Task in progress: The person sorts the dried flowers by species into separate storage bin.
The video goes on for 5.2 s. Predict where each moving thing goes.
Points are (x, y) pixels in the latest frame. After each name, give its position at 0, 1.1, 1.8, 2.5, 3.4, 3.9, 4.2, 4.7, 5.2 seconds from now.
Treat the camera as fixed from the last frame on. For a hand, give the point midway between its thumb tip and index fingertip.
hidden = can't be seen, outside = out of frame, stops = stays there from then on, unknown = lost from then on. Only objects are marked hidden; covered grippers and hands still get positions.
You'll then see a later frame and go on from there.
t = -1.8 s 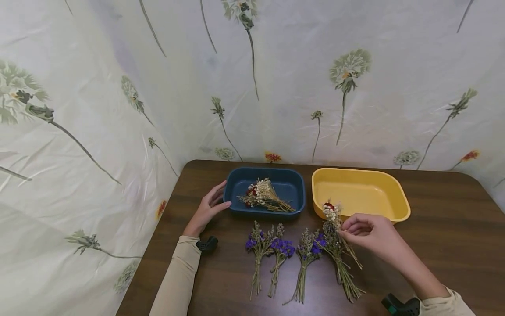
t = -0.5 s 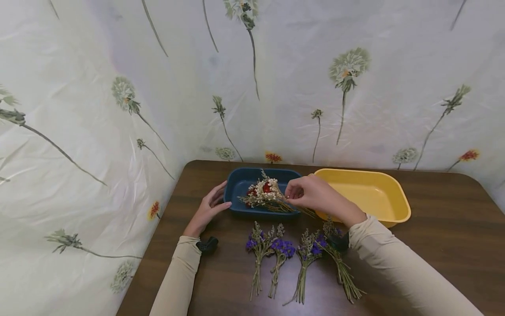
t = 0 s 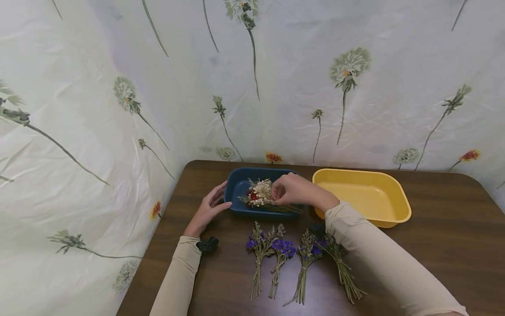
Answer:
purple dried flower bunch: (259, 253) (259, 253) (259, 253) (259, 250) (255, 248) (251, 247) (251, 247) (247, 247) (246, 247)
left hand: (240, 190) (231, 195) (264, 237) (269, 256) (265, 252) (264, 251) (262, 252) (258, 250) (256, 250)
right hand: (282, 201) (319, 182) (408, 195) (405, 202) stops

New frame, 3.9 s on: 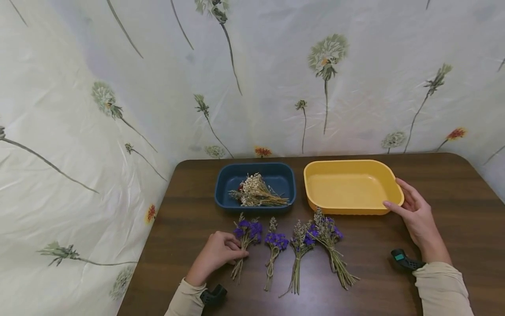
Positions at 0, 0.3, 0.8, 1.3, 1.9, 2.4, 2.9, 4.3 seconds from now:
purple dried flower bunch: (245, 244) (244, 243) (240, 244) (240, 244) (239, 245) (255, 239) (274, 223) (322, 187)
left hand: (256, 247) (254, 248) (250, 246) (248, 247) (247, 248) (262, 243) (281, 227) (327, 190)

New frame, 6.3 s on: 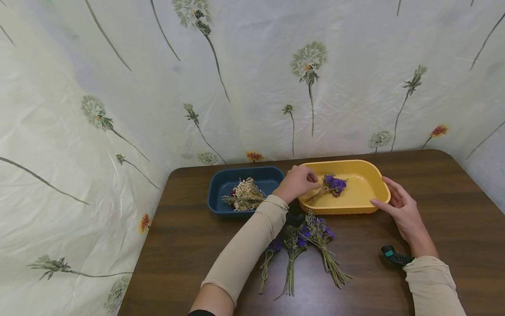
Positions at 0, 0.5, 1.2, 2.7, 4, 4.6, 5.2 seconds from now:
purple dried flower bunch: (269, 256) (269, 256) (269, 256) (263, 251) (261, 248) (269, 241) (283, 230)
left hand: (326, 184) (309, 183) (283, 212) (270, 251) (268, 251) (274, 244) (287, 232)

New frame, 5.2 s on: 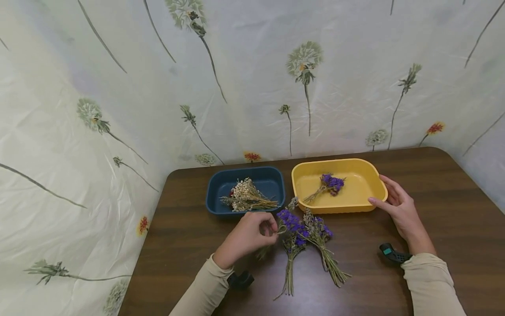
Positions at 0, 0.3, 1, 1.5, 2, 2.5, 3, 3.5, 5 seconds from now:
purple dried flower bunch: (281, 230) (290, 220) (313, 199) (324, 190) (328, 189) (333, 191) (335, 201) stops
left hand: (285, 232) (294, 223) (314, 202) (324, 193) (332, 190) (338, 192) (334, 191) (331, 187) (305, 250)

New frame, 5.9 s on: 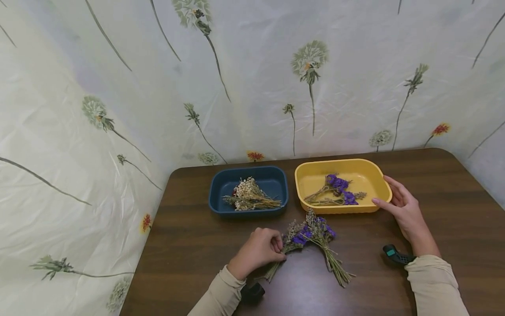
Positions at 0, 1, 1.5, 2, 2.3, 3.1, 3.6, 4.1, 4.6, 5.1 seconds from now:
purple dried flower bunch: (288, 248) (278, 241) (277, 239) (277, 240) (278, 240) (290, 227) (306, 206) (322, 195) (333, 188) (340, 189)
left hand: (292, 251) (284, 242) (284, 242) (285, 244) (286, 245) (296, 231) (309, 211) (324, 198) (335, 191) (342, 192)

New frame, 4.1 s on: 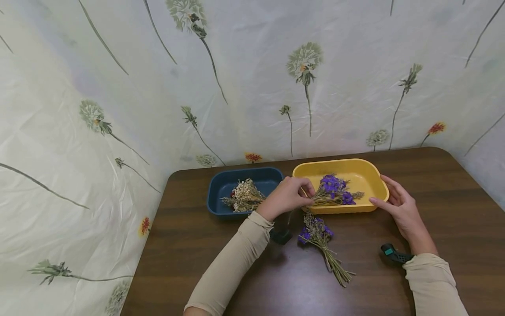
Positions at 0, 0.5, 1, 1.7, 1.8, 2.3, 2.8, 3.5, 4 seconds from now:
purple dried flower bunch: (320, 195) (331, 188) (337, 189) stops
left hand: (321, 198) (332, 191) (339, 192) (338, 193) (338, 192) (334, 190) (334, 213) (338, 242) (329, 243)

